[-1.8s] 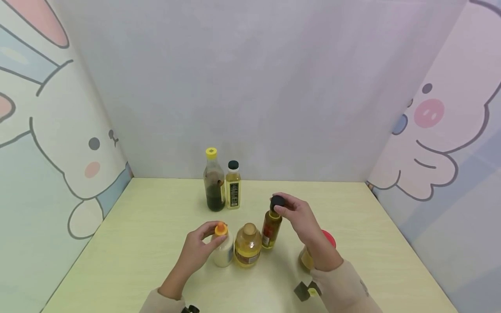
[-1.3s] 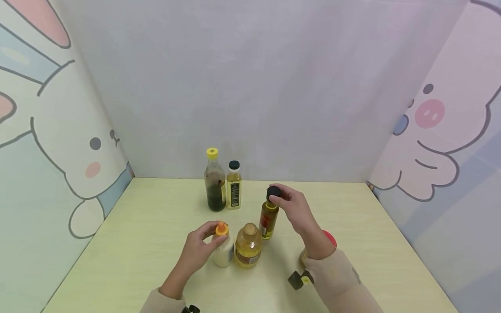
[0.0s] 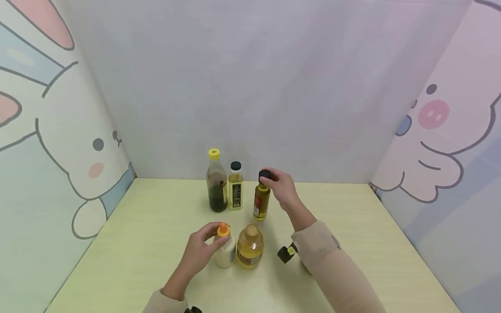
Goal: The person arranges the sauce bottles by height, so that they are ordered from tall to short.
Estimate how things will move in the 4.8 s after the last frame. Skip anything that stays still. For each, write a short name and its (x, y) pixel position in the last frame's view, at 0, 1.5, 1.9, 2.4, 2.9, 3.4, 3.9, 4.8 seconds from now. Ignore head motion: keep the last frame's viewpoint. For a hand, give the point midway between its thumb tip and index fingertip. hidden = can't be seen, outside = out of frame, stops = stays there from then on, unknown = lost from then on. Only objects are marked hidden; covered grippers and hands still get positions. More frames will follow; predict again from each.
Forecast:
small black-capped oil bottle with red label: (261, 197) (253, 189) (252, 188) stops
right hand: (261, 175) (252, 168) (251, 166) (247, 169) stops

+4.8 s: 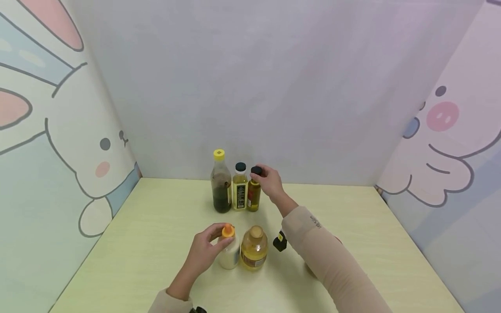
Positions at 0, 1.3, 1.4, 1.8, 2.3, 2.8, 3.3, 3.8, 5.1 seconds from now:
right hand: (252, 171) (258, 169) (259, 169) (262, 170) (271, 174) (282, 180) (300, 191) (315, 201) (330, 234)

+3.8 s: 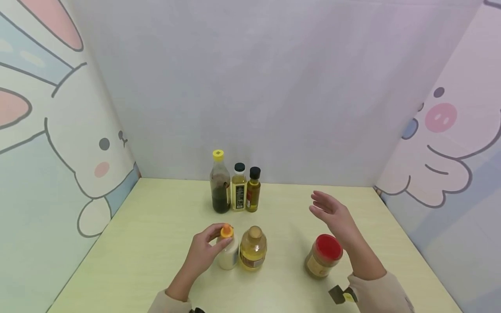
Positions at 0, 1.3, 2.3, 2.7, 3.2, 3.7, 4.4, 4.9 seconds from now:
white squeeze bottle with orange cap: (228, 250) (228, 250) (228, 250) (228, 248) (228, 247) (228, 242) (229, 232) (236, 225)
left hand: (230, 235) (230, 234) (229, 234) (230, 232) (228, 230) (228, 223) (231, 213) (240, 205)
right hand: (314, 201) (328, 235) (326, 248) stops

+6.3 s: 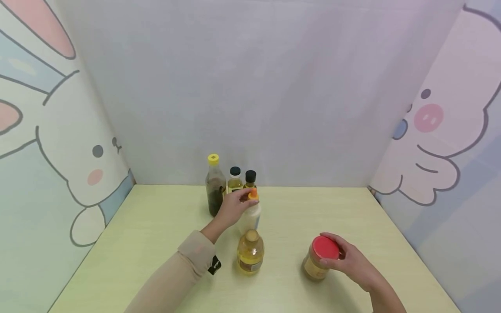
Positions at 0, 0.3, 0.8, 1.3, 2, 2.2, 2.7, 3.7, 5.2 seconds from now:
white squeeze bottle with orange cap: (251, 215) (255, 213) (260, 212) (263, 210) (267, 206) (267, 204) (266, 203) stops
left hand: (256, 197) (261, 196) (268, 193) (271, 191) (276, 188) (276, 186) (274, 187) (270, 186) (268, 184)

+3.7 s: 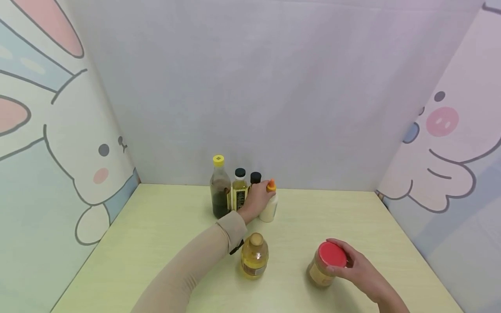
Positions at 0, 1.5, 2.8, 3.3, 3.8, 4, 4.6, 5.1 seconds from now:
left hand: (275, 189) (274, 186) (263, 202) (261, 208) (259, 219) (259, 226) (256, 237) (257, 243)

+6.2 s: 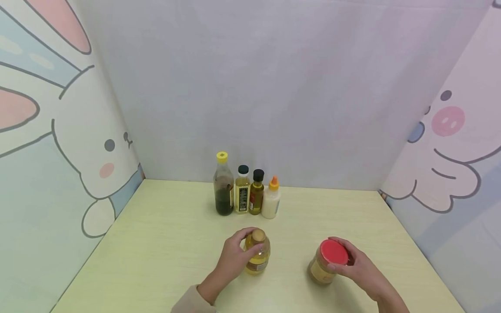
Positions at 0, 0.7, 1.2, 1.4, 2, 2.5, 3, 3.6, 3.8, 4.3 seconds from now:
round oil bottle with gold cap: (257, 252) (257, 252) (259, 249) (261, 247) (270, 239) (275, 232) (282, 228) (287, 220) (290, 215) (290, 210)
left hand: (261, 240) (262, 238) (263, 235) (265, 231) (274, 223) (281, 216) (288, 211) (295, 202) (297, 197) (296, 192)

